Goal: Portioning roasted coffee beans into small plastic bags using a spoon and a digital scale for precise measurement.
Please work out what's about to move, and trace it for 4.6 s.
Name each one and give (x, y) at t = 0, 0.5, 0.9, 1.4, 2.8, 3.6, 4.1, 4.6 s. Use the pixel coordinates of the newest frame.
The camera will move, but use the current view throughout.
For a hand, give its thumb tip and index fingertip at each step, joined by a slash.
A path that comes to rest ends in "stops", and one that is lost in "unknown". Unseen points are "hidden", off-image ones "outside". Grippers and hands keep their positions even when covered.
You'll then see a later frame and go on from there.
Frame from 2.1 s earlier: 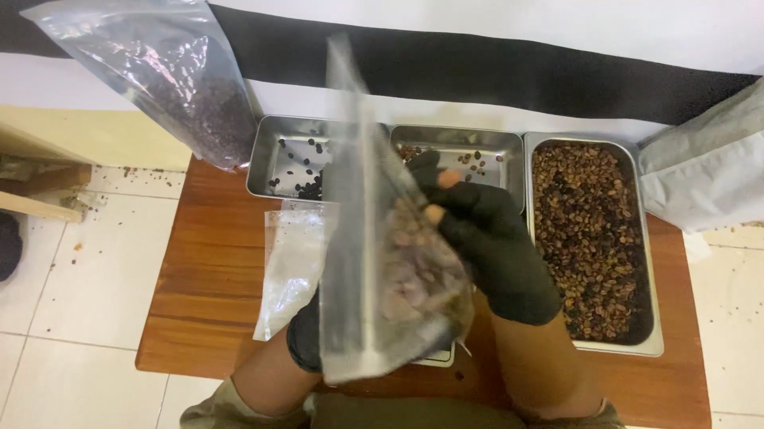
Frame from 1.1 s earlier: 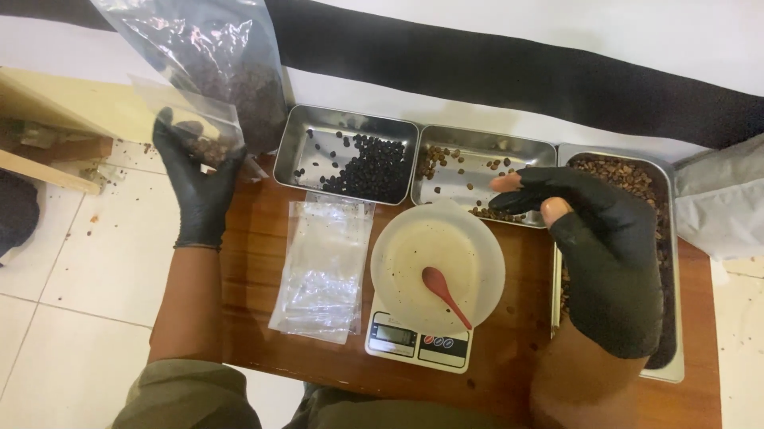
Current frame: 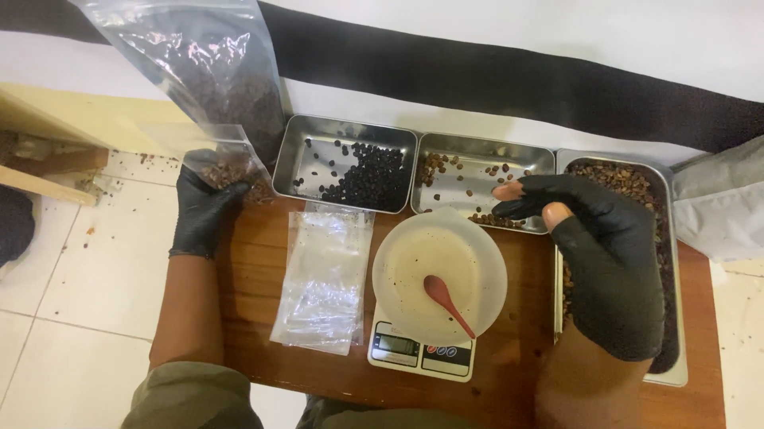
small clear bag of coffee beans: (218, 164) (226, 146) (229, 140) (224, 137) (240, 146) stops
empty small clear plastic bag: (321, 280) (321, 280) (321, 280) (321, 280) (326, 276) (362, 197) (486, 195) (543, 278)
left hand: (254, 177)/(224, 150) (231, 169)/(213, 151) (230, 176)/(212, 149) (209, 169)/(186, 144) (319, 274)/(277, 224) (351, 234)/(339, 217) (441, 285)/(427, 269) (453, 328)/(455, 307)
right hand: (546, 210)/(514, 190) (547, 207)/(516, 193) (547, 208)/(515, 194) (547, 208)/(516, 191) (483, 345)/(479, 315) (445, 311)/(442, 308) (478, 276)/(479, 267) (412, 288)/(434, 270)

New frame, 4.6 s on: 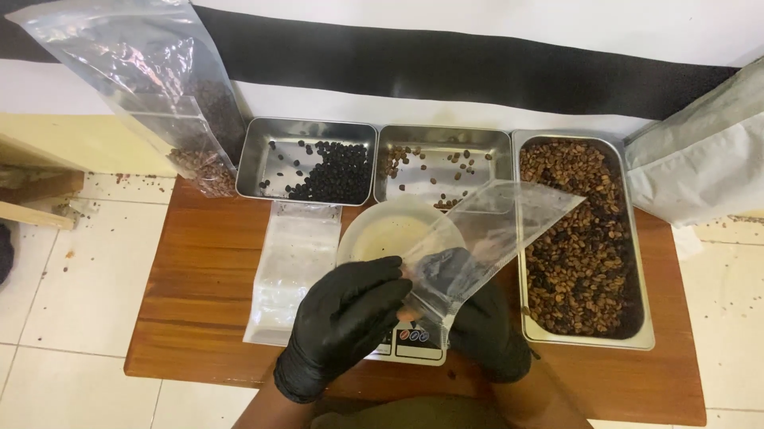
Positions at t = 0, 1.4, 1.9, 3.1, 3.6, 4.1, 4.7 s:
empty small clear plastic bag: (483, 244) (424, 255) (438, 392) (292, 276) stops
small red spoon: (415, 286) (415, 286) (415, 286) (412, 288) (412, 258) (598, 225) (594, 238)
left hand: (407, 304)/(405, 282) (408, 324)/(404, 321) (401, 385)/(402, 373) (271, 303)/(263, 320) (281, 344)/(295, 298) (225, 230)/(239, 240) (250, 229)/(262, 245)
right hand: (368, 270)/(388, 251) (406, 332)/(402, 302) (445, 398)/(404, 384) (412, 315)/(442, 313) (443, 284)/(445, 285) (629, 263)/(627, 251) (631, 266)/(625, 248)

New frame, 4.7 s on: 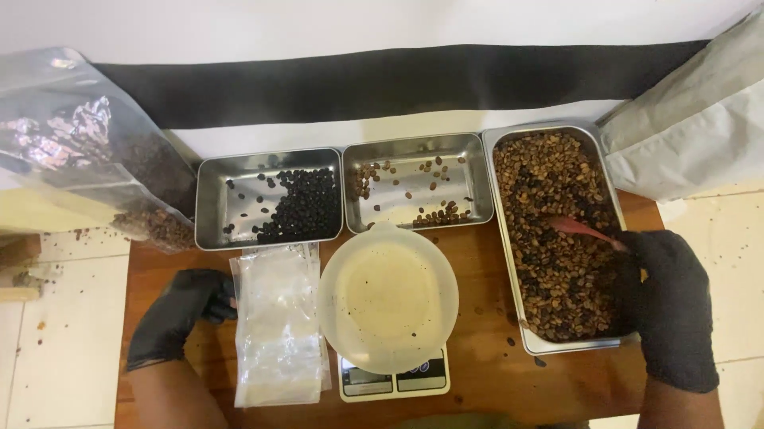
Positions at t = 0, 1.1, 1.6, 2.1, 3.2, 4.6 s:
small red spoon: (585, 231) (553, 261) (579, 261) (460, 279) (484, 391) (577, 237)
left hand: (222, 281)/(238, 294) (215, 284)/(237, 282) (217, 287)/(236, 286) (214, 291)/(236, 285) (206, 293)/(235, 286) (215, 292)/(236, 283)
right hand: (627, 256)/(618, 238) (581, 284)/(573, 275) (616, 276)/(607, 269) (500, 282)/(494, 275) (517, 382)/(511, 377) (595, 236)/(583, 232)

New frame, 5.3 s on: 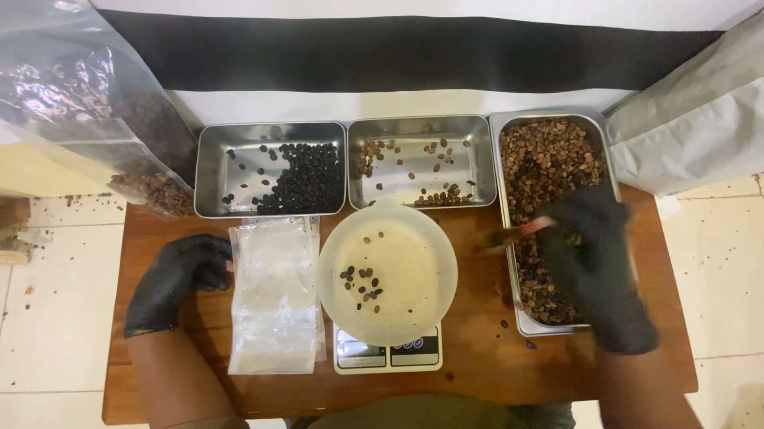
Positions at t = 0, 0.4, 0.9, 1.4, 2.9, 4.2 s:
small red spoon: (517, 232) (558, 209) (578, 234) (573, 244) (575, 234) (595, 239)
right hand: (540, 222)/(529, 230) (596, 219)/(592, 222) (604, 243)/(595, 236) (591, 243)/(585, 250) (600, 252)/(602, 250) (609, 238)/(606, 246)

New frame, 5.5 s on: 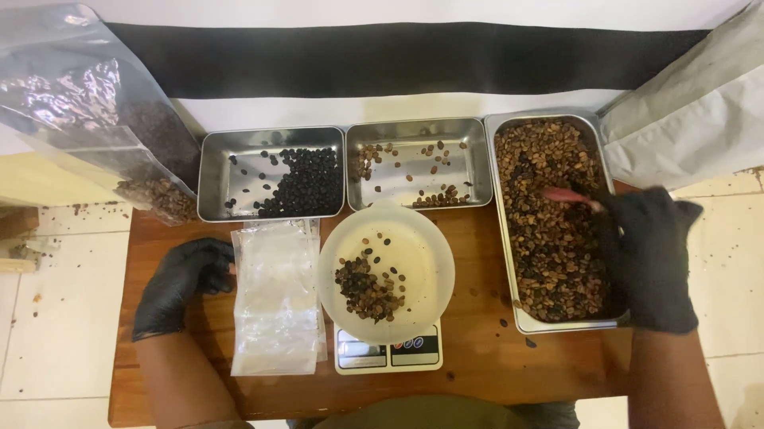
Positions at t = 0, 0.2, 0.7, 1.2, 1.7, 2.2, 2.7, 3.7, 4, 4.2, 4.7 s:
small red spoon: (571, 197) (551, 172) (536, 187) (558, 216) (576, 217) (441, 250) (557, 214) (588, 237) (542, 222) (443, 247) (574, 226)
right hand: (601, 215)/(603, 226) (587, 193)/(576, 175) (564, 206)/(549, 181) (575, 225)/(557, 214) (594, 225)/(577, 211) (498, 240)/(481, 238) (599, 231)/(572, 207) (612, 239)/(600, 229) (569, 224)/(561, 212) (496, 236)/(484, 229) (605, 247)/(595, 225)

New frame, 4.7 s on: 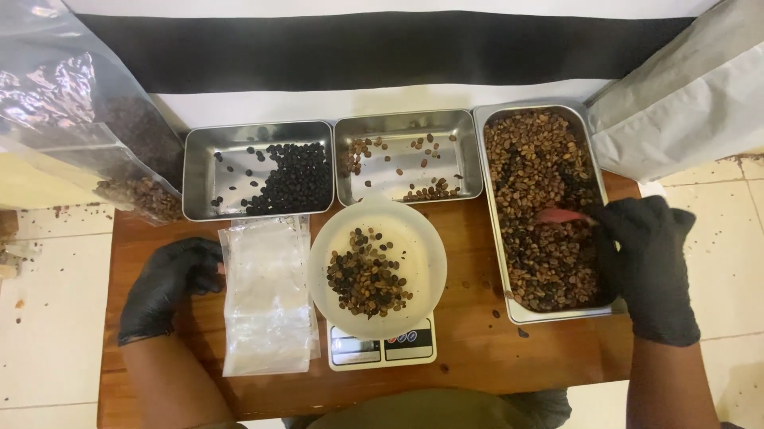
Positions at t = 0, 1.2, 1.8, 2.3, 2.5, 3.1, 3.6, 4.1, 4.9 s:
small red spoon: (565, 216) (565, 235) (450, 236) (565, 238) (542, 242) (530, 288) (545, 291) (543, 226) (561, 237)
right hand: (595, 236)/(584, 214) (587, 246)/(573, 226) (487, 228)/(481, 232) (596, 247)/(590, 239) (572, 252)/(568, 247) (566, 296)/(553, 293) (584, 295)/(574, 288) (575, 247)/(565, 239) (575, 243)/(564, 232)

